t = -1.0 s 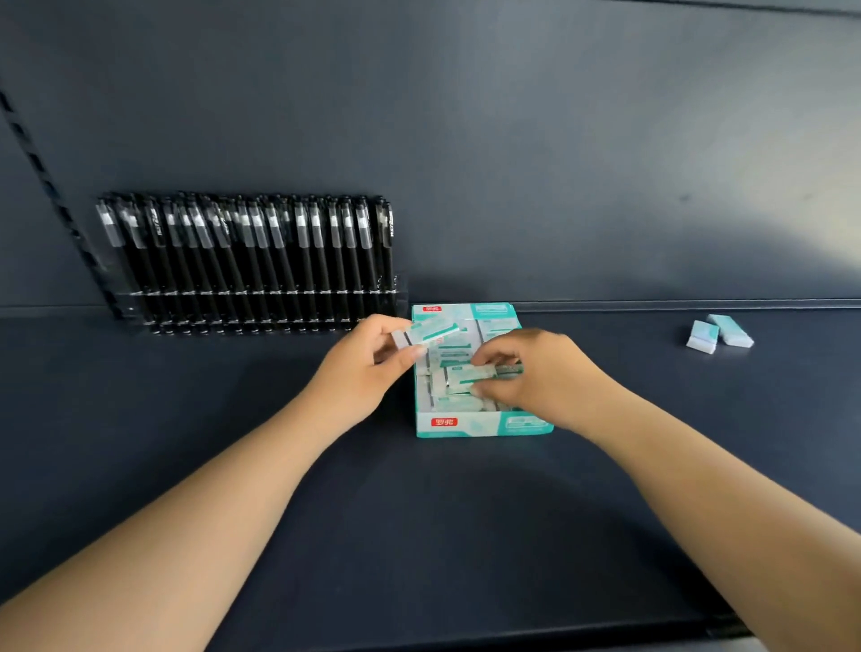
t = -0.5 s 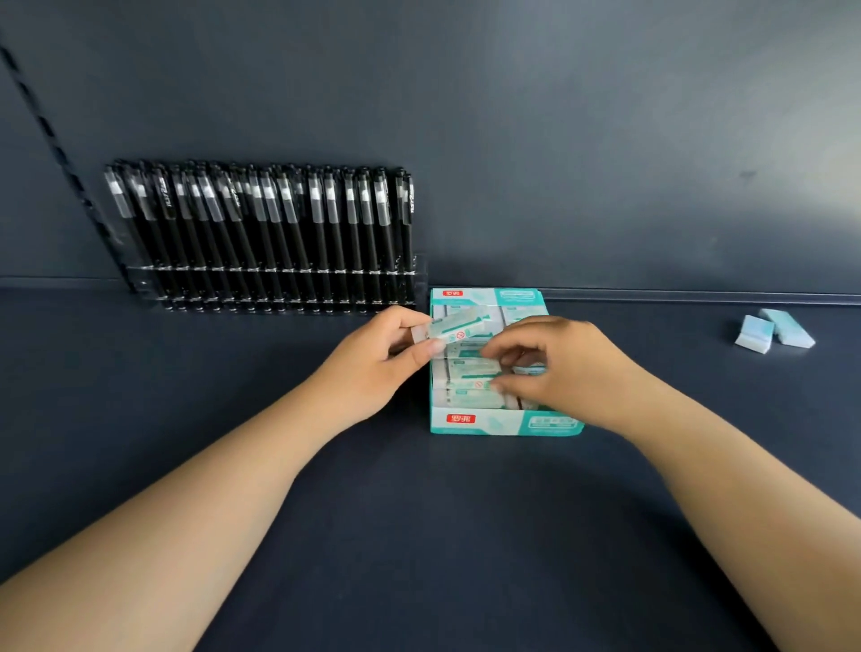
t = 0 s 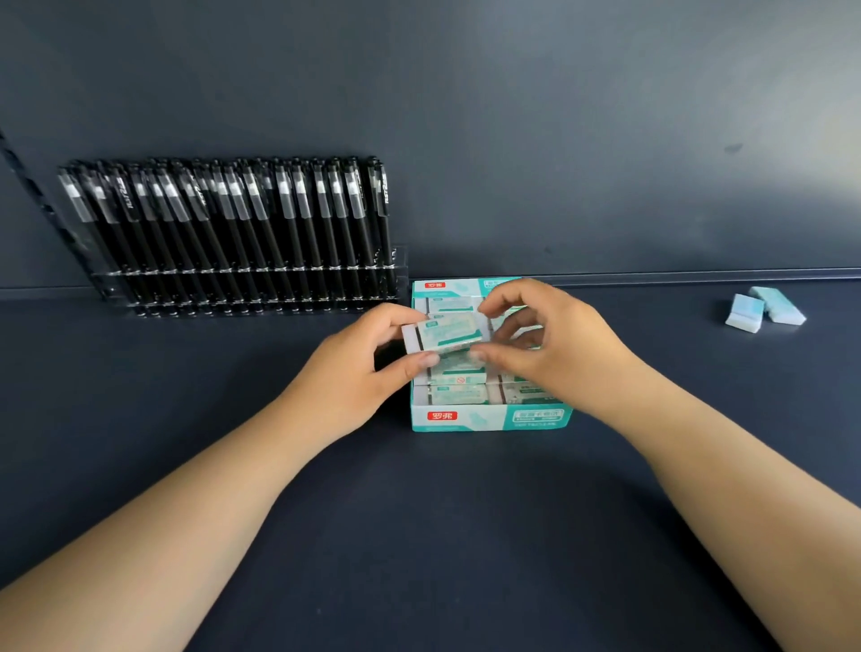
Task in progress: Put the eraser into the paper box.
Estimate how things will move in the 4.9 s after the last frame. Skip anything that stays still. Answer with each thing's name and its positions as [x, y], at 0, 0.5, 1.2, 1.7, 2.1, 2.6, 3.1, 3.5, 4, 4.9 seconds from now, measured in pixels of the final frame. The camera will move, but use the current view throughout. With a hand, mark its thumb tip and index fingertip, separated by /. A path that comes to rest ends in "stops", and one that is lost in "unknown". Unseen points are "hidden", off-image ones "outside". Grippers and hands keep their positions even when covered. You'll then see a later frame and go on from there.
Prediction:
white eraser in teal sleeve: [447, 332] [527, 350] [524, 361] stops
white eraser in teal sleeve: [745, 313] [745, 313] [745, 313] [745, 313] [745, 313] [745, 313] [749, 308] [746, 307] [738, 293] [410, 305]
white eraser in teal sleeve: [779, 305] [779, 305] [779, 305] [779, 305] [775, 306] [772, 306] [769, 314] [793, 326] [809, 300] [492, 356]
left hand: [437, 354]/[435, 322] [445, 376]/[453, 341] [440, 376]/[438, 319] [454, 361]/[454, 318] [708, 350]/[693, 339] [760, 325]/[695, 295] [730, 323]/[742, 296] [734, 321]/[744, 288] [734, 300]/[722, 275] [395, 315]/[411, 298]
right hand: [460, 351]/[470, 319] [535, 358]/[519, 331] [524, 373]/[521, 350] [536, 361]/[532, 350] [772, 317]/[785, 326] [777, 321]/[754, 281] [795, 322]/[767, 278] [812, 333]/[815, 316] [831, 316]/[850, 292] [499, 379]/[510, 349]

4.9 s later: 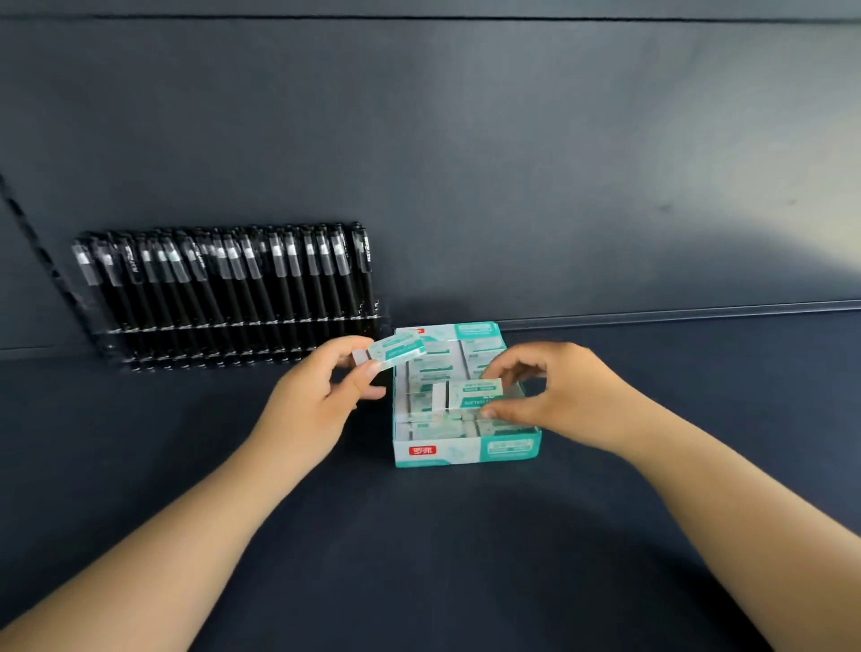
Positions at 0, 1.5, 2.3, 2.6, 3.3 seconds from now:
white eraser in teal sleeve: [390, 351] [411, 367] [517, 408] [509, 416] [508, 413]
white eraser in teal sleeve: [467, 394] [442, 425] stops
left hand: [377, 360]/[390, 344] [407, 382]/[409, 354] [440, 463]/[448, 388] [424, 452]/[429, 382] [430, 446]/[438, 380]
right hand: [472, 415]/[480, 387] [456, 424]/[446, 394] [535, 424]/[518, 392] [517, 422]/[498, 393] [506, 411]/[523, 423]

